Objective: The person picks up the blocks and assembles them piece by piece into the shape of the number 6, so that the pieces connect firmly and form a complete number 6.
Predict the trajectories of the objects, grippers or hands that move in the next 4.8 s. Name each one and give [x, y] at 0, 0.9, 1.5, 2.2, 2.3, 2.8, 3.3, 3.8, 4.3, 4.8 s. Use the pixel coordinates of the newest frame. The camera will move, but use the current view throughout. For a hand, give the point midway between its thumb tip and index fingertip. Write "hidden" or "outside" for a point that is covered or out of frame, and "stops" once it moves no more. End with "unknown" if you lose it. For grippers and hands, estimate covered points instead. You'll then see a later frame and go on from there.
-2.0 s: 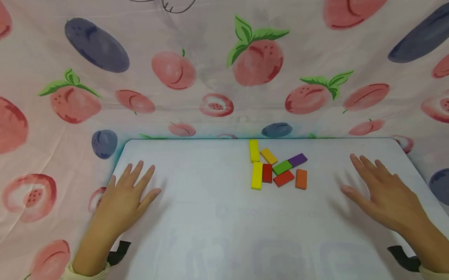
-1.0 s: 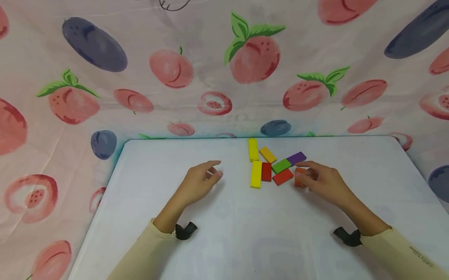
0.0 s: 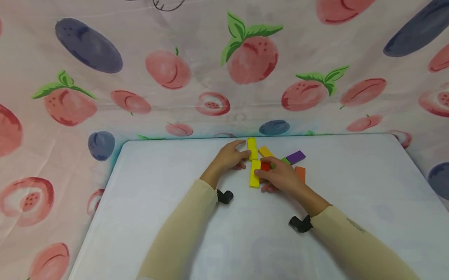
long yellow block: [253, 149] [248, 151] [243, 152] [226, 162] [222, 165] [209, 177] [208, 185] stops
long yellow block: [255, 173] [255, 175] [256, 177] [256, 177] [255, 175] [242, 165] [233, 161] [225, 157] stops
left hand: [250, 147] [249, 147] [244, 148] [227, 156] [224, 157] [214, 168] [213, 177] [211, 178] stops
right hand: [259, 166] [258, 170] [258, 171] [257, 171] [255, 169] [243, 159] [235, 154] [230, 149] [226, 148] [226, 151]

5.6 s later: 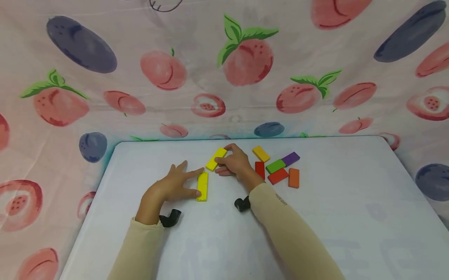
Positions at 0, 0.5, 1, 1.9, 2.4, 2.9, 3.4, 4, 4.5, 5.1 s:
right hand: [221, 153] [220, 154] [220, 154] [219, 153] [219, 153] [218, 154] [218, 153] [229, 153] [253, 167] [262, 168]

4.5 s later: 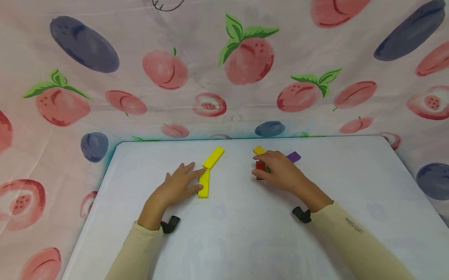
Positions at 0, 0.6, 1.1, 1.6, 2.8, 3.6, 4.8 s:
dark red block: [260, 169] [260, 169] [261, 170] [261, 172] [247, 183] [229, 195] [218, 195]
right hand: [254, 166] [263, 168] [261, 169] [261, 171] [246, 181] [228, 190] [219, 190]

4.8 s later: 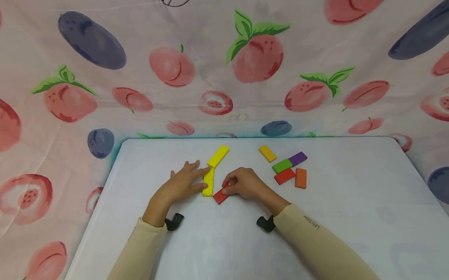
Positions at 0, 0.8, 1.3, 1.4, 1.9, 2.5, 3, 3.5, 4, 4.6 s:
right hand: [223, 189] [227, 190] [228, 189] [228, 189] [228, 189] [229, 190] [229, 189] [229, 190] [234, 178] [260, 150]

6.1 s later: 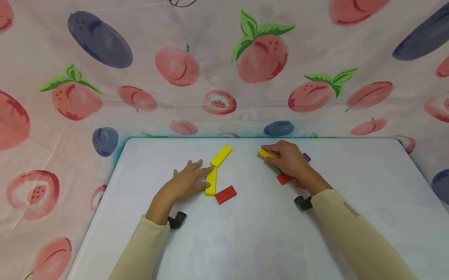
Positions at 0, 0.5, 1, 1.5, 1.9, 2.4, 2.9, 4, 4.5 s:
amber yellow block: [267, 154] [262, 163] [255, 178] [252, 186] [251, 190] [248, 194] stops
right hand: [264, 153] [260, 164] [254, 176] [252, 184] [252, 187] [251, 192] stops

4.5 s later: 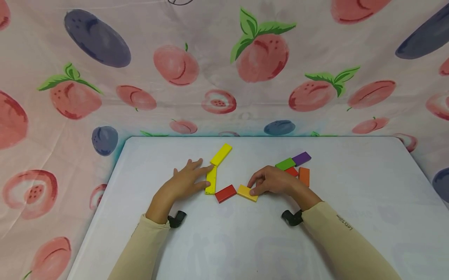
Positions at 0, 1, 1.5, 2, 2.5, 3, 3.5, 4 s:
red block: [292, 172] [292, 172] [292, 172] [286, 179] [285, 178] [287, 178] [287, 182] [282, 192]
right hand: [250, 191] [267, 168] [283, 169] [285, 173] [286, 176] [287, 178] [290, 175] [283, 182]

